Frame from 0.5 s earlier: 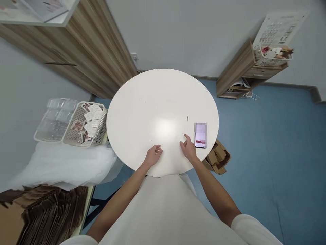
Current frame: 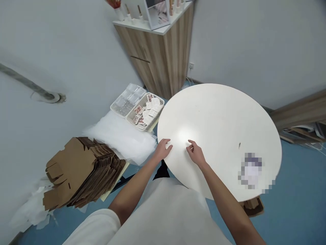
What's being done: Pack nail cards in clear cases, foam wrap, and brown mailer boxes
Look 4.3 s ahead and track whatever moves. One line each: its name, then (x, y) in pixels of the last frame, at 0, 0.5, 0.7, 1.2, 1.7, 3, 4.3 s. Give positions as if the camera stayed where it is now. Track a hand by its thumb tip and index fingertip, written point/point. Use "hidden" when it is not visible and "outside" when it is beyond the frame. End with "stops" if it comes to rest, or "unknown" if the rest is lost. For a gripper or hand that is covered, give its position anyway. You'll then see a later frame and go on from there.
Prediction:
white card of press-on nails: hidden hidden hidden (142, 113) (140, 110) (192, 159) (193, 151)
left hand: (172, 146)/(171, 141) (139, 126)/(137, 123) (142, 122)/(139, 118) (142, 116)/(142, 114) (139, 113)/(139, 114) (190, 155)/(191, 149) (190, 153)/(189, 156)
right hand: (189, 149)/(188, 142) (151, 128)/(152, 123) (146, 126)/(146, 121) (143, 115)/(143, 110) unknown

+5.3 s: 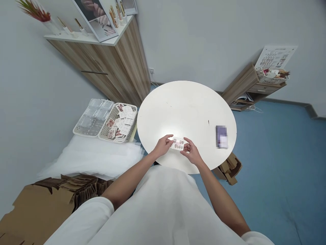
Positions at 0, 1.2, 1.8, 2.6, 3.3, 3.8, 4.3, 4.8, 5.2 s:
white card of press-on nails: (178, 144) (151, 133) (147, 129) (146, 126) stops
left hand: (174, 142)/(174, 136) (149, 140)/(147, 129) (143, 139)/(144, 133) (143, 136)/(144, 130) (143, 138)/(144, 131) (148, 151)/(148, 145) (137, 168)/(138, 162) (102, 168)/(102, 158) (85, 141)/(85, 137)
right hand: (181, 152)/(184, 138) (154, 139)/(155, 129) (149, 138)/(151, 129) (145, 137)/(148, 130) (148, 140)/(149, 132) (161, 150)/(157, 142) (156, 158)/(153, 158) (116, 157)/(113, 155) (99, 136)/(96, 133)

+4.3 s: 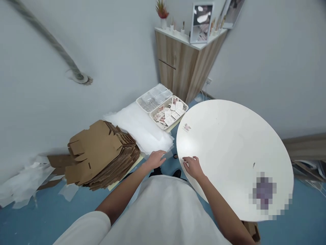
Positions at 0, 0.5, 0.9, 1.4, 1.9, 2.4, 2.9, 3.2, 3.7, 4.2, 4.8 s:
clear hinged plastic case: hidden hidden hidden (146, 101) (147, 101) (146, 109) (168, 143) (191, 166) (223, 179) (224, 175) (220, 171)
left hand: (167, 159)/(168, 154) (148, 141)/(148, 132) (146, 113)/(145, 110) (144, 99)/(143, 100) (144, 103)/(145, 104) (142, 109)/(142, 109) (164, 142)/(167, 139) (188, 166)/(189, 162) (217, 175)/(216, 168) (221, 173)/(217, 168) (211, 174)/(220, 157)
right hand: (185, 162)/(182, 160) (158, 138)/(156, 136) (154, 115)/(152, 111) (147, 106)/(146, 100) (145, 106)/(147, 103) (150, 111)/(152, 108) (171, 146)/(176, 142) (183, 169)/(194, 162) (227, 191)/(226, 182) (228, 183)/(226, 175) (225, 177)/(228, 173)

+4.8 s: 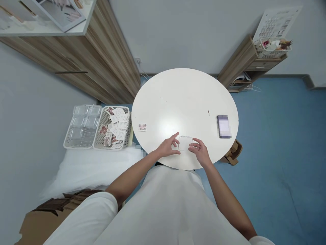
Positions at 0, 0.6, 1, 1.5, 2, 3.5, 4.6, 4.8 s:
clear hinged plastic case: (185, 144) (191, 141) (192, 141) (193, 142) (192, 142) (184, 141) (185, 136) (184, 136)
left hand: (181, 154)/(179, 133) (187, 152)/(183, 133) (190, 151)/(186, 134) (190, 153)/(188, 135) (186, 148)/(185, 138) (179, 148)/(179, 145) (182, 147)/(183, 147) (182, 147)/(182, 145)
right hand: (191, 146)/(193, 139) (195, 151)/(194, 137) (197, 151)/(197, 138) (198, 152)/(198, 139) (198, 151)/(197, 139) (189, 149)/(189, 142) (190, 147)/(188, 141) (190, 147)/(189, 141)

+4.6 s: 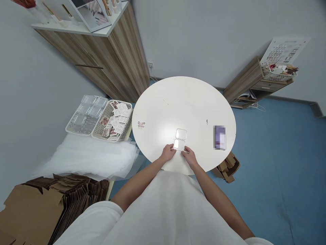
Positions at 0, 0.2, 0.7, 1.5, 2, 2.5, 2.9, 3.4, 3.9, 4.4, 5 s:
white card of press-on nails: (141, 125) (141, 125) (141, 125) (141, 124) (141, 125) (141, 126) (149, 131) (178, 147) stops
left hand: (175, 151)/(176, 151) (175, 151)/(176, 149) (154, 151)/(154, 147) (136, 130)/(138, 121) (137, 129)/(140, 121) (138, 131)/(140, 122) (146, 136)/(148, 126) (173, 153)/(176, 142) (174, 151)/(177, 141) (175, 151)/(176, 139) (174, 146)/(175, 143)
right hand: (183, 152)/(183, 147) (183, 152)/(184, 147) (182, 149)/(182, 145) (146, 132)/(147, 123) (145, 130)/(147, 122) (145, 131)/(146, 122) (153, 137)/(155, 125) (180, 154)/(182, 143) (181, 152)/(182, 142) stops

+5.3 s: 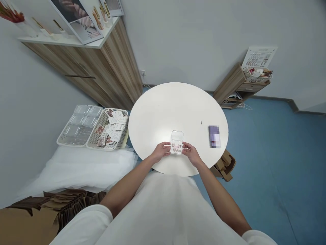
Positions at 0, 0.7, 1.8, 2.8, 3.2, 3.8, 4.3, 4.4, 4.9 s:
white card of press-on nails: (176, 148) (182, 150) (182, 146) (151, 142) (138, 135) (135, 128) stops
clear hinged plastic case: (177, 143) (183, 144) (182, 146) (152, 142) (139, 135) (135, 129) stops
left hand: (172, 148)/(171, 146) (176, 150)/(176, 147) (175, 147)/(175, 143) (149, 145)/(148, 141) (136, 140)/(135, 134) (133, 131)/(134, 130) (133, 130)/(133, 128) (133, 131)/(133, 129) (132, 138)/(130, 135)
right hand: (183, 151)/(183, 143) (190, 142)/(187, 138) (189, 150)/(187, 144) (157, 144)/(161, 138) (143, 138)/(147, 134) (140, 134)/(142, 128) (139, 133)/(140, 129) (140, 133)/(140, 129) (144, 134)/(146, 127)

